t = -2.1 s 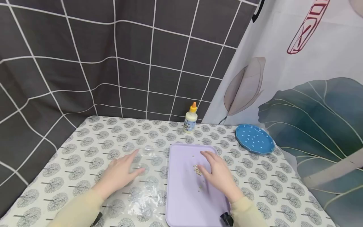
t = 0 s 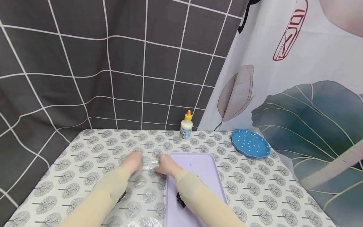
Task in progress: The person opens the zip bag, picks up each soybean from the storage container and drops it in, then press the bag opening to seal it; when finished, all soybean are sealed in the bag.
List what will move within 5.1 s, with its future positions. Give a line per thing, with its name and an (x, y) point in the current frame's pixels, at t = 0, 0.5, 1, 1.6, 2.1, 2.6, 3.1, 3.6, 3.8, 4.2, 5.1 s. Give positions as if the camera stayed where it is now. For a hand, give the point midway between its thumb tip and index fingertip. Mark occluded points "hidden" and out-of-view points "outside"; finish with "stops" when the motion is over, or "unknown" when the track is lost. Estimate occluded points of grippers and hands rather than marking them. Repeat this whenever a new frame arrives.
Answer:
clear plastic zip bag: (144, 195) (142, 196) (144, 200) (150, 198) (152, 196) (150, 190) (146, 191) (147, 196) (147, 196) (148, 196) (148, 193)
left hand: (143, 161) (146, 158) (153, 165) (163, 171) (160, 172) (166, 170) (171, 176) (174, 181) (174, 184) (172, 185) (175, 180)
right hand: (156, 164) (159, 164) (162, 166) (165, 171) (161, 176) (165, 171) (172, 178) (173, 186) (173, 189) stops

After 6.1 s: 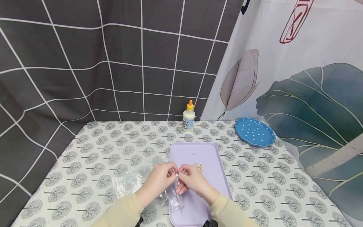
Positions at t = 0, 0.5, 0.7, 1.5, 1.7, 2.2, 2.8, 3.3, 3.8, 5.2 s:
clear plastic zip bag: (149, 183) (149, 183) (149, 183) (149, 182) (151, 182) (154, 183) (158, 183) stops
left hand: (179, 174) (179, 176) (179, 177) (175, 176) (174, 176) (171, 179) (162, 178) (160, 177) (170, 174) (171, 172)
right hand: (178, 178) (178, 180) (178, 181) (187, 176) (189, 177) (192, 178) (196, 178) (197, 178) (191, 181) (204, 188)

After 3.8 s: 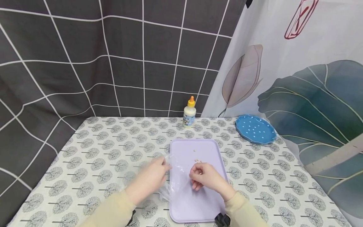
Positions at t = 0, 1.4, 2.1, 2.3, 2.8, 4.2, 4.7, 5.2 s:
soybean: hidden (202, 183) (200, 183) (196, 179) (187, 174) hidden hidden hidden
right hand: (191, 177) (204, 184) (202, 183) (198, 179) (190, 176) (211, 172) (209, 176) (208, 176)

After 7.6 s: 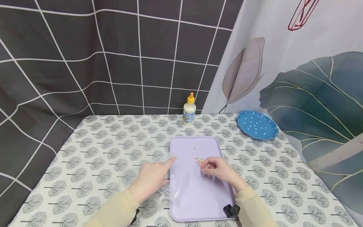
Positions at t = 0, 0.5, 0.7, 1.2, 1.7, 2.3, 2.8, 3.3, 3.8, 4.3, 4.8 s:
soybean: (204, 178) (204, 179) (204, 179) (203, 177) (195, 168) (186, 171) hidden hidden hidden hidden hidden
right hand: (204, 171) (207, 180) (207, 181) (205, 178) (197, 171) (188, 173) (191, 171) (198, 166) (205, 161) (207, 161) (205, 167)

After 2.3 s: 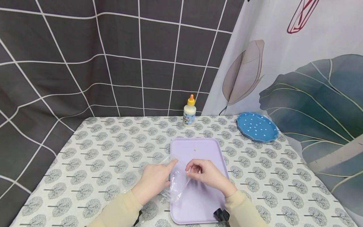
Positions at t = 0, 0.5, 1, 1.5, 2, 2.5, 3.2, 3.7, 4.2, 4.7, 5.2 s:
soybean: hidden hidden hidden hidden hidden (203, 168) (203, 168) (196, 165) (187, 170) hidden hidden
right hand: (189, 174) (192, 172) (199, 167) (206, 162) (208, 162) (206, 169) (205, 169) (199, 168) (190, 172) (191, 171) (198, 166)

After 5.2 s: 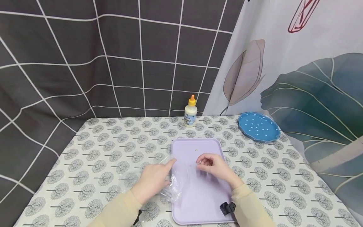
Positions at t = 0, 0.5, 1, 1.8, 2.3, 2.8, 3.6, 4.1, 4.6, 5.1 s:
soybean: hidden hidden hidden (203, 162) (203, 163) (198, 164) (188, 168) hidden hidden hidden
right hand: (199, 166) (205, 164) (206, 162) (206, 163) (206, 164) (201, 166) (191, 171) (199, 169) (204, 168) (206, 168)

